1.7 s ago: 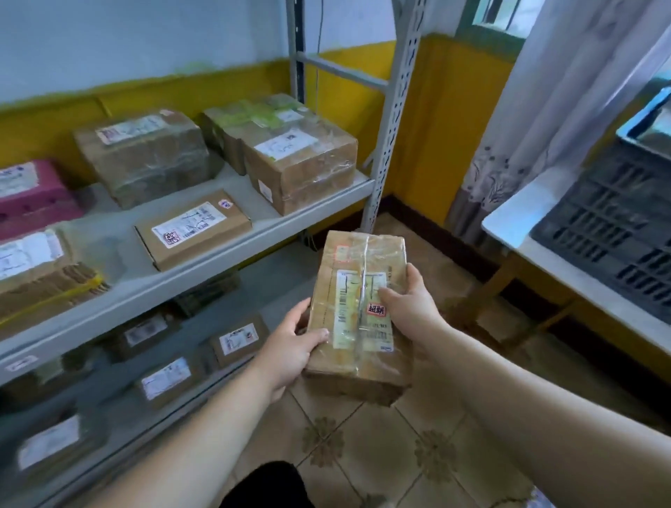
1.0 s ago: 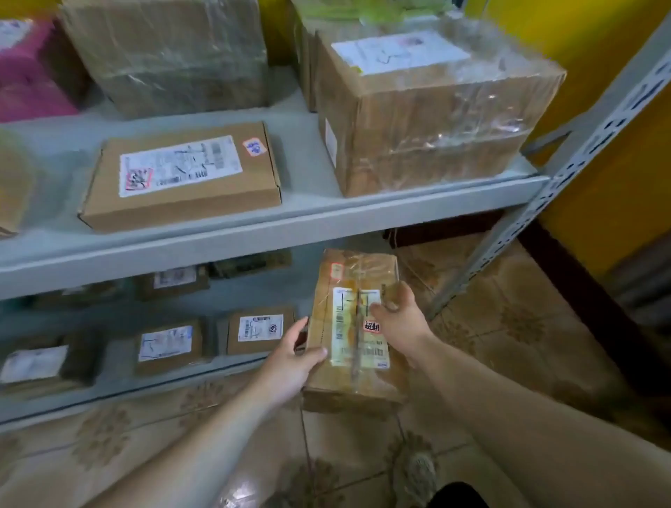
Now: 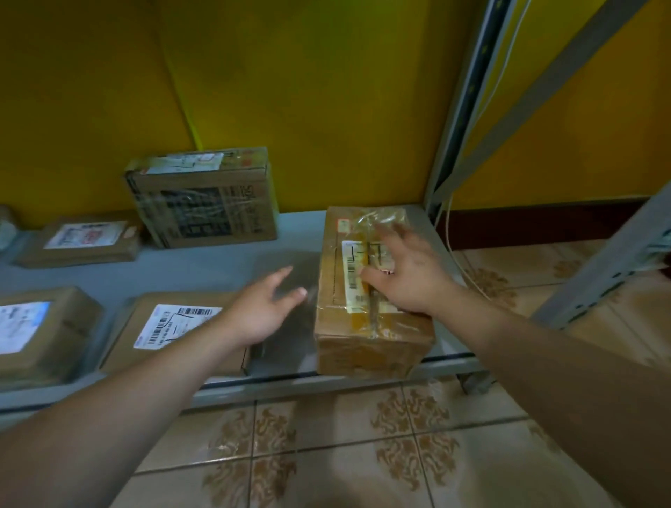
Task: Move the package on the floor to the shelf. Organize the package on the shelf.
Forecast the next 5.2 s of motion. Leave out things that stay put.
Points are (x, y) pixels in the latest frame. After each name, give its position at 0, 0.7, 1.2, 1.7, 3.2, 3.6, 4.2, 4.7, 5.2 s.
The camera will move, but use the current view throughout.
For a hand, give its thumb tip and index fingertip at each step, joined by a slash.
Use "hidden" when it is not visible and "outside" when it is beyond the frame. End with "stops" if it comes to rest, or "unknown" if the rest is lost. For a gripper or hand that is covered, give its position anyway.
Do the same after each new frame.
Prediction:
long taped cardboard box with yellowish label: (371, 288) (354, 263) (362, 265) (351, 262) hidden hidden hidden hidden hidden
left hand: (306, 283)/(290, 260) (260, 306)/(252, 275) (263, 304)/(255, 276) (268, 311)/(253, 278) unknown
right hand: (357, 265)/(374, 221) (320, 254)/(339, 227) (329, 259)/(345, 225) (328, 266)/(344, 231) unknown

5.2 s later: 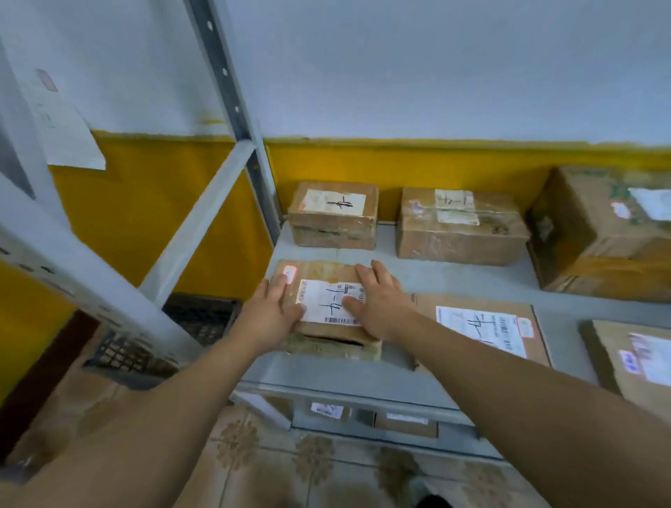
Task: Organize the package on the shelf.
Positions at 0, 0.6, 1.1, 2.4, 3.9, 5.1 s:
worn taped box with large 1-4 label: (329, 309) (337, 321) (339, 329) (324, 337) (317, 321) (293, 309)
flat 1-4 mailer box with red stickers: (482, 333) (482, 333) (482, 333) (482, 333) (482, 333) (468, 351)
left hand: (302, 300)/(283, 271) (321, 286)/(302, 254) (322, 290)/(304, 257) (320, 213)/(301, 196) (287, 323)/(273, 284) (453, 384)/(420, 328)
right hand: (343, 296)/(358, 259) (345, 262)/(363, 237) (339, 225)/(340, 194) (345, 198)/(356, 187) (338, 300)/(362, 274) (498, 337)/(509, 305)

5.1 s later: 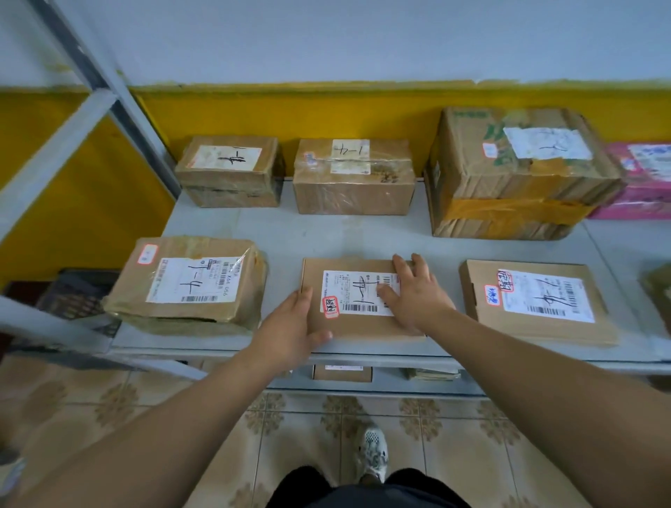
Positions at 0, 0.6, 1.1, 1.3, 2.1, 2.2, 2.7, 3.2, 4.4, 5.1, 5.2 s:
left hand: (332, 329)/(307, 281) (323, 230)/(296, 201) (321, 195)/(301, 172) (320, 198)/(305, 175) (394, 190)/(378, 147) (418, 191)/(398, 147) (497, 161)/(448, 140) (512, 165)/(472, 138) (518, 335)/(492, 293) (543, 329)/(531, 285) (559, 321)/(541, 272)
right hand: (380, 283)/(397, 252) (378, 195)/(398, 167) (369, 174)/(385, 156) (367, 175)/(383, 158) (476, 155)/(496, 138) (495, 146)/(515, 132) (533, 147)/(548, 126) (553, 148)/(570, 128) (549, 291)/(560, 255) (639, 276)/(651, 239) outside

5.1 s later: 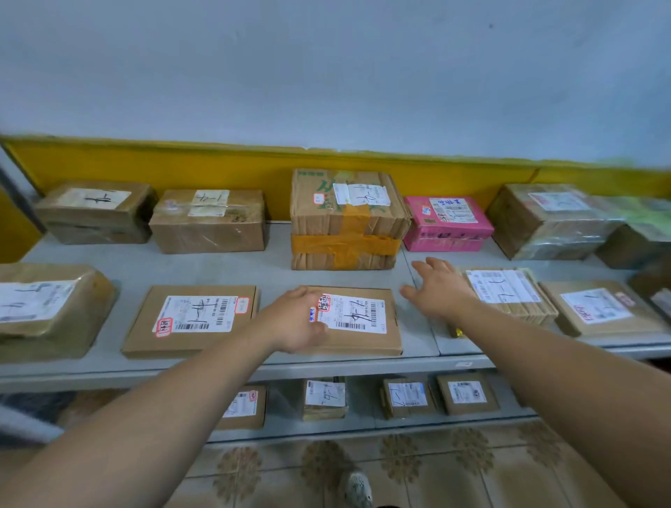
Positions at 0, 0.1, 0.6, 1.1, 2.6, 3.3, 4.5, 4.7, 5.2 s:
ribbed box with yellow tape: (508, 296) (508, 296) (508, 296) (524, 301) (489, 305) stops
flat 1-5 mailer box: (600, 309) (600, 309) (600, 309) (600, 309) (600, 309) (600, 309) (611, 310) (616, 309) (620, 307)
left hand: (327, 326)/(328, 294) (338, 318)/(334, 283) (451, 300)/(435, 266) (491, 309)/(461, 276) (445, 234)/(427, 212) (487, 231)/(466, 209) (598, 334)/(563, 306) (602, 329)/(571, 305) (576, 250)/(544, 223)
right hand: (401, 283)/(415, 258) (421, 281)/(437, 257) (496, 281)/(503, 260) (509, 292)/(508, 269) (462, 223)/(465, 207) (496, 203)/(496, 186) (622, 311)/(609, 291) (621, 306)/(609, 286) (614, 230)/(613, 208)

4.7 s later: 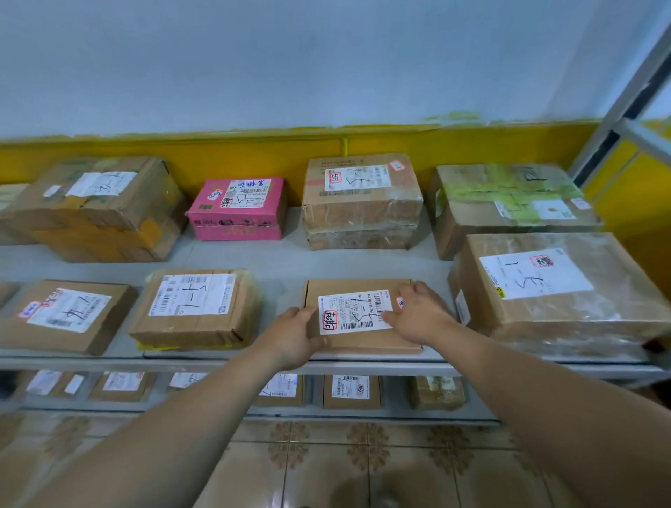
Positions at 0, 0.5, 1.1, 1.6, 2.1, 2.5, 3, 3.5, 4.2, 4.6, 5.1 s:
large glossy taped box marked 1-5: (556, 290) (556, 290) (556, 290) (556, 290) (556, 290) (479, 299) (489, 297) (516, 297) (554, 292) stops
left hand: (327, 338)/(320, 307) (311, 241)/(294, 207) (320, 210)/(294, 184) (368, 227)/(359, 202) (478, 271)/(461, 233) (517, 279)/(479, 240) (514, 277)/(479, 241) (513, 261)/(479, 225) (466, 216)/(451, 196) (483, 210)/(464, 184) (425, 341)/(409, 293)
right hand: (383, 310)/(398, 283) (379, 214)/(401, 184) (370, 191)/(392, 170) (436, 197)/(458, 181) (560, 240)/(576, 232) (563, 247)/(586, 224) (567, 250)/(590, 227) (568, 238)/(595, 213) (526, 197)/(543, 179) (512, 185)/(525, 168) (410, 275)/(421, 237)

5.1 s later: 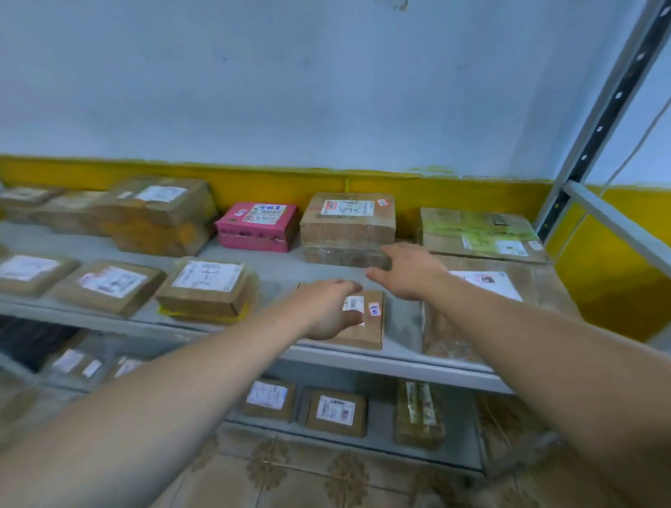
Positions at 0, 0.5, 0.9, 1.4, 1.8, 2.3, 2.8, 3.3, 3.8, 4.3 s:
long taped cardboard box with yellowish label: (419, 412) (419, 412) (419, 412) (419, 412) (417, 406) (418, 404) (413, 398) stops
left hand: (364, 311)/(362, 280) (298, 476)/(296, 431) (378, 472)/(369, 436) (395, 434)/(385, 415) (409, 428)/(399, 397) (352, 402)/(343, 383) (333, 418)/(322, 397) (336, 421)/(326, 399) (296, 391)/(288, 371) (295, 392)/(288, 373)
right hand: (365, 268)/(383, 246) (327, 410)/(342, 376) (432, 438)/(445, 424) (435, 420)/(445, 412) (420, 409)/(429, 394) (405, 395)/(416, 377) (350, 413)/(355, 394) (353, 413)/(358, 395) (342, 379)/(352, 361) (339, 349)/(344, 327)

